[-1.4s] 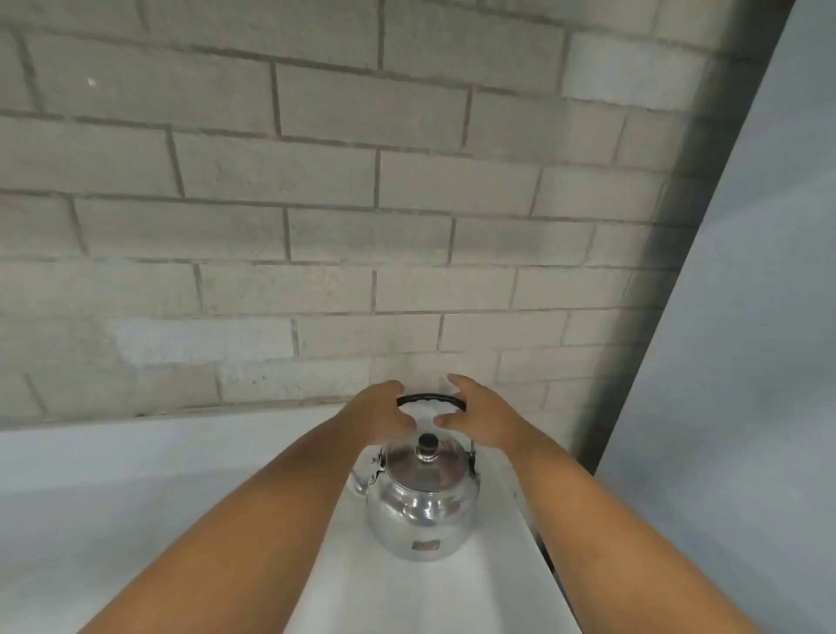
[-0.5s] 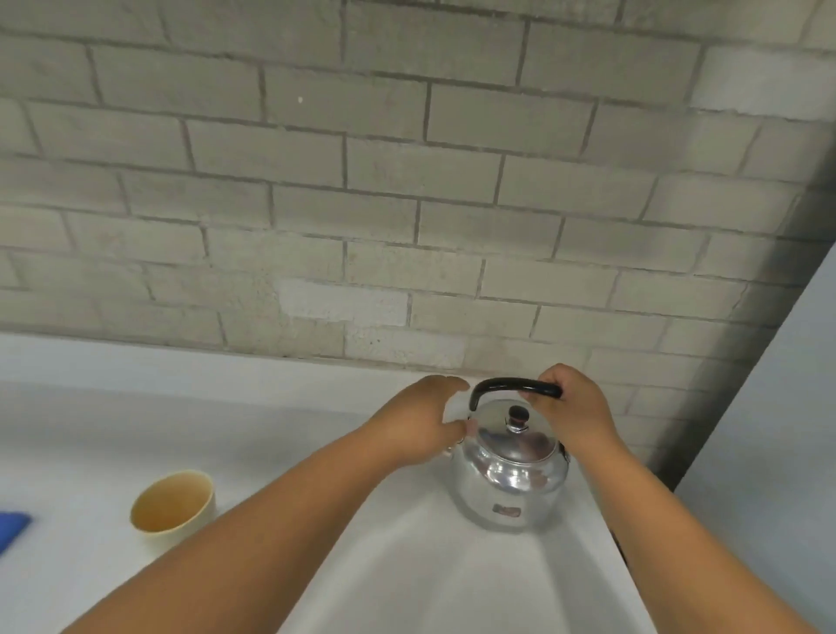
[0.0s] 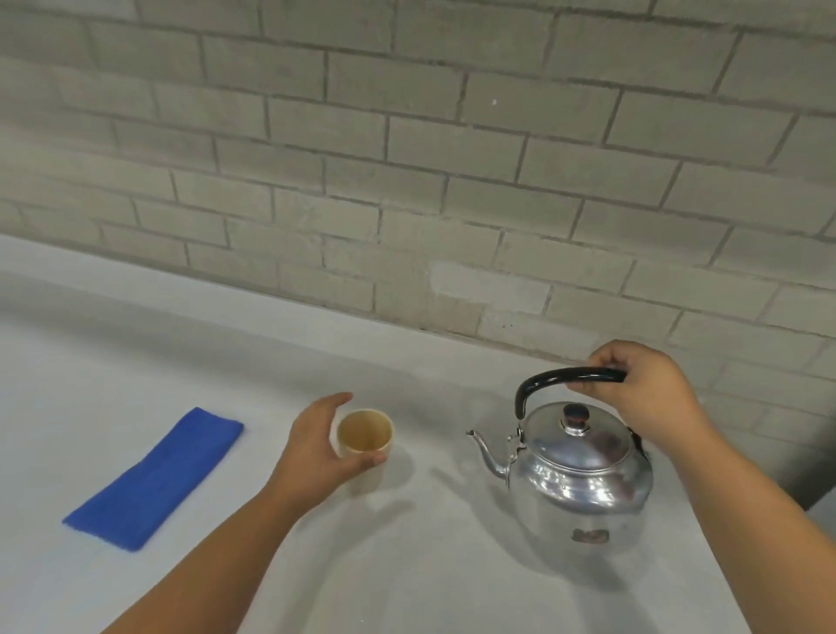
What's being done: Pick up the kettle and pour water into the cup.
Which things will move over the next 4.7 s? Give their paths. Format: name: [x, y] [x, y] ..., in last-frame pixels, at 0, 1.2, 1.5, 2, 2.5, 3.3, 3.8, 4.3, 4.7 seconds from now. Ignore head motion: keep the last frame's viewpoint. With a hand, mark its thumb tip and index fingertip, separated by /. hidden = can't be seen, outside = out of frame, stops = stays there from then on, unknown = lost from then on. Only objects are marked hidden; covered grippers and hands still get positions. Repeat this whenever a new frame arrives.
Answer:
silver metal kettle with black handle: [579, 478] [449, 471] [452, 471] [458, 470] [458, 467] [466, 470] [469, 468] [470, 470] [473, 479]
left hand: [386, 457]/[353, 392] [370, 469]/[363, 415] [371, 470]/[364, 415] [371, 470]/[365, 415] [372, 469]/[362, 414] [372, 469]/[363, 415] [372, 470]/[361, 415] [371, 472]/[362, 414] [369, 464]/[358, 381]
right hand: [564, 388]/[586, 380] [405, 379]/[431, 362] [406, 376]/[428, 360] [408, 374]/[433, 357] [404, 371]/[430, 353] [404, 371]/[434, 353] [407, 372]/[433, 354] [416, 374]/[444, 359] [449, 386]/[479, 376]

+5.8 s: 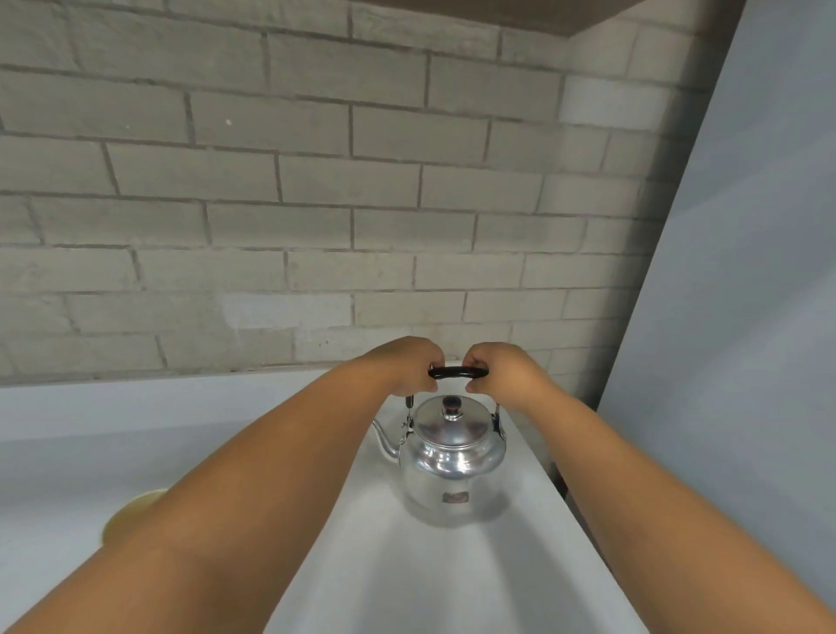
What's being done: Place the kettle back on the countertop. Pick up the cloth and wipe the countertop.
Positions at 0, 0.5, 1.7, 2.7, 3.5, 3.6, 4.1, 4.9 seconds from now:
silver metal kettle with black handle: [452, 456] [456, 426] [427, 436] stops
left hand: [437, 383]/[437, 375] [443, 366]/[445, 366] outside outside outside outside outside outside
right hand: [468, 388]/[465, 375] [484, 366]/[472, 363] outside outside outside outside outside outside

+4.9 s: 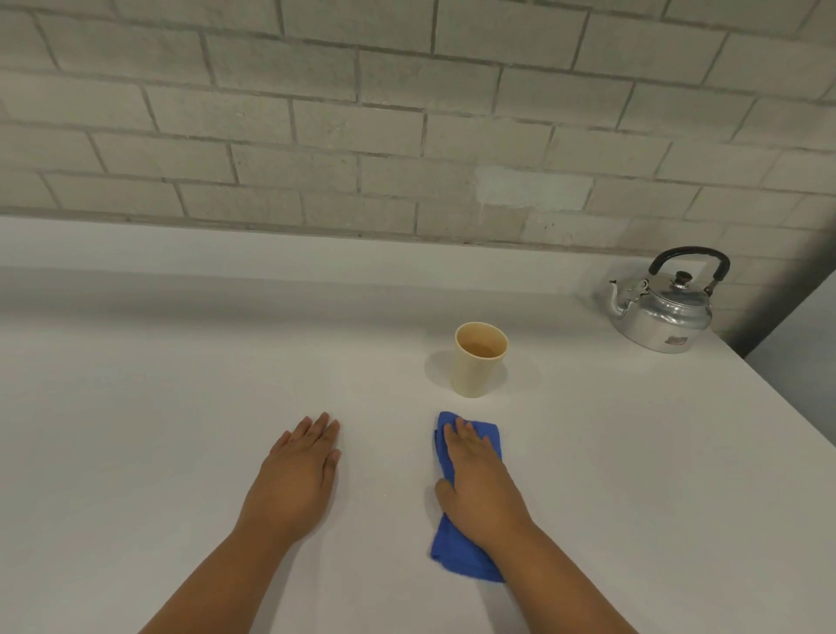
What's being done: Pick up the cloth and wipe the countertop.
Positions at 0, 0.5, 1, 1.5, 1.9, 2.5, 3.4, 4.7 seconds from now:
blue folded cloth: [468, 499] [381, 511] [490, 495] [357, 543] [394, 492] [482, 488] [348, 464] [274, 472]
left hand: [332, 446]/[334, 412] [330, 448]/[331, 415] [331, 447]/[332, 415] [333, 457]/[319, 411] [325, 442]/[324, 411] [328, 444]/[326, 411] [324, 436]/[350, 452] [243, 510]/[247, 496]
right hand: [445, 470]/[447, 418] [355, 481]/[350, 434] [480, 462]/[472, 422] [340, 504]/[322, 461] [389, 462]/[374, 422] [482, 457]/[472, 415] [365, 405]/[360, 391] [278, 401]/[270, 408]

